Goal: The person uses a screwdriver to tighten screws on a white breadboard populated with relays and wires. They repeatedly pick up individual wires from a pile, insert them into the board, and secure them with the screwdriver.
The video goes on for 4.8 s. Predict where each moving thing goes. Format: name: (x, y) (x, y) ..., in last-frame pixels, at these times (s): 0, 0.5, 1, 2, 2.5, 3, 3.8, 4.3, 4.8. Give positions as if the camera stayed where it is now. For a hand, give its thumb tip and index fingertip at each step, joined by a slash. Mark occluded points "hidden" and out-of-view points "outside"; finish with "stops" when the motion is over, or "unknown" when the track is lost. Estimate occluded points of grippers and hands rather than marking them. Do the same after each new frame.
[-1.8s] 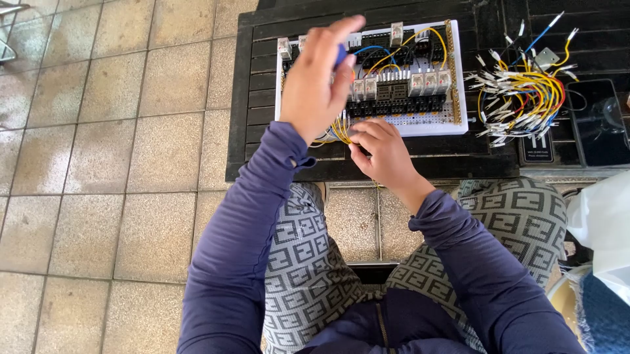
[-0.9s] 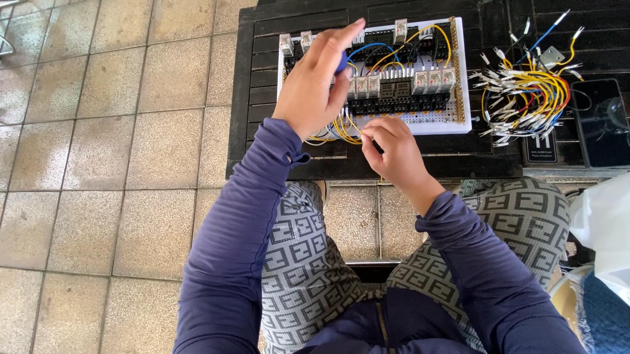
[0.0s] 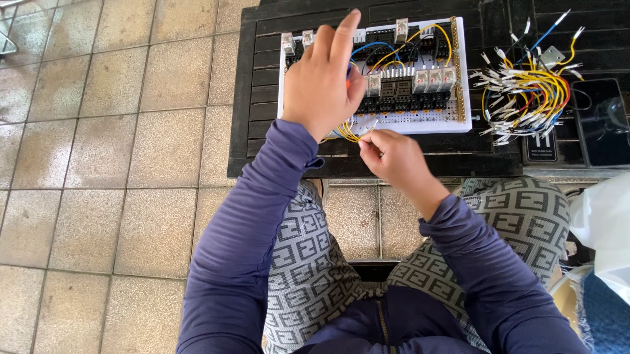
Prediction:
blue and orange screwdriver: (349, 75) (346, 64) (340, 52) (344, 51) (346, 55) (343, 56) (343, 57) (334, 57) (341, 62)
yellow wire with white ends: (358, 138) (525, 44) (494, 60) (494, 60) (494, 60) (494, 60) hidden hidden hidden
yellow wire with white ends: hidden (356, 137) (356, 137) hidden hidden hidden hidden (341, 143) (342, 140)
left hand: (354, 72)/(354, 13) (350, 58)/(355, 8) (344, 62)/(346, 4) (341, 56)/(351, 17) (355, 54)/(359, 21) (354, 52)/(359, 34) (343, 57)/(357, 27) (335, 59)/(346, 35) (344, 65)/(353, 42)
right hand: (365, 146)/(366, 149) (548, 56)/(535, 57) (516, 44)/(517, 36) (351, 135)/(348, 126) (351, 136)/(348, 127) (351, 136)/(347, 128) (349, 139)/(347, 131) (342, 146)/(341, 142) (343, 142)/(347, 140)

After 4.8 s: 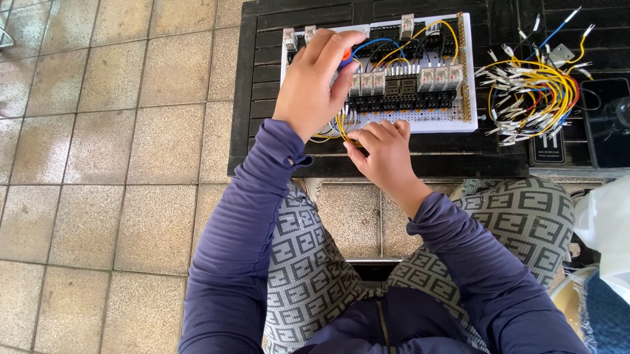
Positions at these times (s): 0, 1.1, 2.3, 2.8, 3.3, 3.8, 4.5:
left hand: (350, 63)/(360, 39) (355, 60)/(353, 12) (338, 62)/(352, 22) (352, 56)/(343, 15) (356, 58)/(347, 23) (346, 57)/(351, 19) (351, 58)/(355, 22)
right hand: (347, 141)/(351, 139) (351, 117)/(357, 124) (372, 104)/(367, 96) (333, 67)/(350, 49) (342, 70)/(339, 61) (342, 72)/(334, 69) (346, 79)/(346, 79)

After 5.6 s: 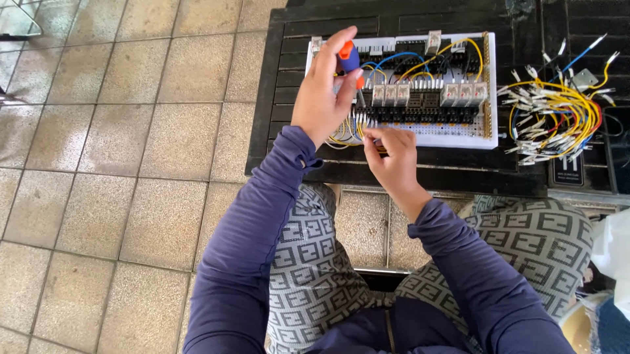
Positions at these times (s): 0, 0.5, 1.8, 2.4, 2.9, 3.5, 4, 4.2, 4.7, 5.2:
blue and orange screwdriver: (349, 62) (369, 74) (366, 72) (371, 61) (372, 62) (365, 61) (371, 67) (369, 66) (358, 63) (358, 63)
yellow wire with white ends: (368, 144) (370, 144) (551, 83) (544, 81) hidden hidden hidden hidden hidden hidden
left hand: (356, 73)/(352, 33) (363, 84)/(384, 57) (375, 65)/(381, 19) (373, 63)/(385, 30) (377, 63)/(385, 32) (362, 70)/(379, 32) (388, 69)/(389, 45) (372, 69)/(388, 45) (367, 63)/(372, 40) (367, 62)/(372, 38)
right hand: (365, 139)/(364, 134) (371, 138)/(370, 130) (589, 98)/(583, 104) (475, 97)/(468, 99) (365, 145)/(370, 137) (367, 144)/(369, 142) (367, 145)/(368, 145) (367, 145)/(368, 144) (372, 140)/(374, 140) (368, 145)/(370, 148)

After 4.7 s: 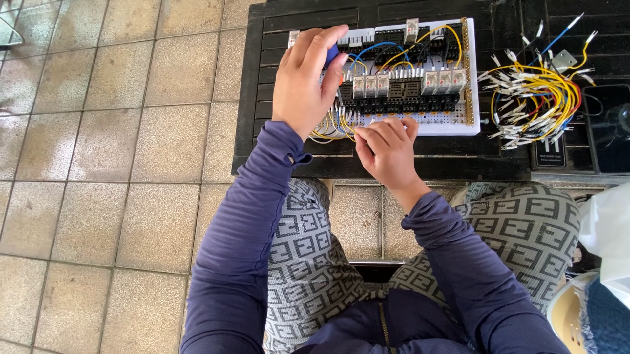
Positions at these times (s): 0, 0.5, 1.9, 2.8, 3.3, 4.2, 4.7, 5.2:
blue and orange screwdriver: (332, 55) (332, 55) (338, 50) (342, 67) (340, 70) (343, 55) (337, 64) (343, 54)
yellow wire with white ends: (351, 134) (350, 136) (347, 136) (348, 135) (346, 135) (348, 138) (356, 141) (541, 69)
left hand: (342, 55)/(344, 31) (341, 54)/(344, 29) (336, 56)/(344, 19) (347, 61)/(349, 29) (354, 65)/(345, 24) (343, 66)/(351, 15) (355, 56)/(353, 25) (339, 60)/(347, 18)
right hand: (355, 133)/(356, 132) (350, 138)/(353, 141) (349, 141)/(351, 140) (349, 139)/(350, 139) (348, 141)/(349, 139) (348, 143)/(352, 147) (358, 145)/(378, 152) (573, 81)/(564, 80)

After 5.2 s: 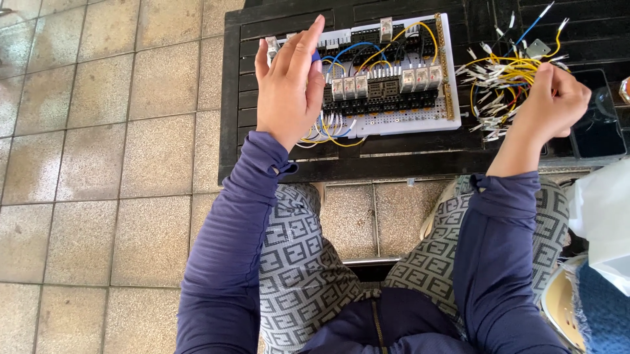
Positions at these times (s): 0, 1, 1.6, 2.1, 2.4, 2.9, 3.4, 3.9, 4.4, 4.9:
blue and orange screwdriver: (316, 59) (319, 63) (309, 58) (301, 64) (320, 60) (322, 59) (313, 61) (311, 62) (297, 59) (305, 64)
yellow wire with white ends: (343, 145) (343, 145) (343, 145) (343, 145) (343, 145) (343, 145) (343, 145) (334, 139) (325, 133) (326, 133)
left hand: (314, 65)/(316, 23) (323, 62)/(332, 34) (310, 55)/(307, 27) (316, 60)/(296, 15) (334, 66)/(308, 23) (321, 66)/(327, 30) (325, 58)/(314, 25) (321, 63)/(316, 24) (308, 59)/(300, 24) (309, 70)/(313, 29)
right hand: (547, 70)/(538, 70) (331, 104)/(329, 73) (310, 75)/(310, 51) (307, 82)/(301, 73) (325, 79)/(329, 67) (325, 94)/(324, 93) (317, 96)/(326, 92) (318, 117)/(327, 111) (326, 130)/(326, 126) (327, 133)/(332, 136)

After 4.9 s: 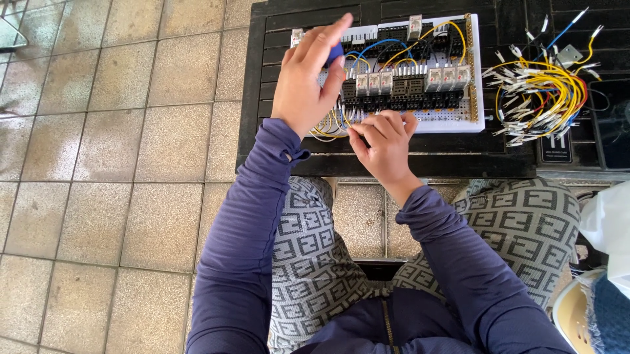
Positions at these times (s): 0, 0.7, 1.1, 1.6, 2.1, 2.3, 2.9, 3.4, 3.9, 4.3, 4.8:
yellow wire with white ends: (348, 127) (348, 131) (379, 141) (533, 63) (523, 59) (523, 59) hidden hidden hidden hidden hidden
left hand: (337, 62)/(347, 20) (338, 69)/(343, 16) (351, 56)/(342, 16) (353, 57)/(335, 10) (350, 55)/(346, 26) (337, 64)/(351, 27) (335, 54)/(338, 18) (350, 56)/(348, 33) (330, 59)/(346, 27) (333, 60)/(346, 25) (339, 59)/(339, 15)
right hand: (349, 127)/(353, 130) (349, 130)/(354, 137) (378, 123)/(379, 126) (571, 70)/(562, 76) (501, 78)/(492, 77) (389, 112)/(384, 105) (357, 137)/(351, 130) (357, 137)/(351, 130) (357, 137)/(351, 129) (357, 136)/(350, 129) (356, 138)/(352, 123)

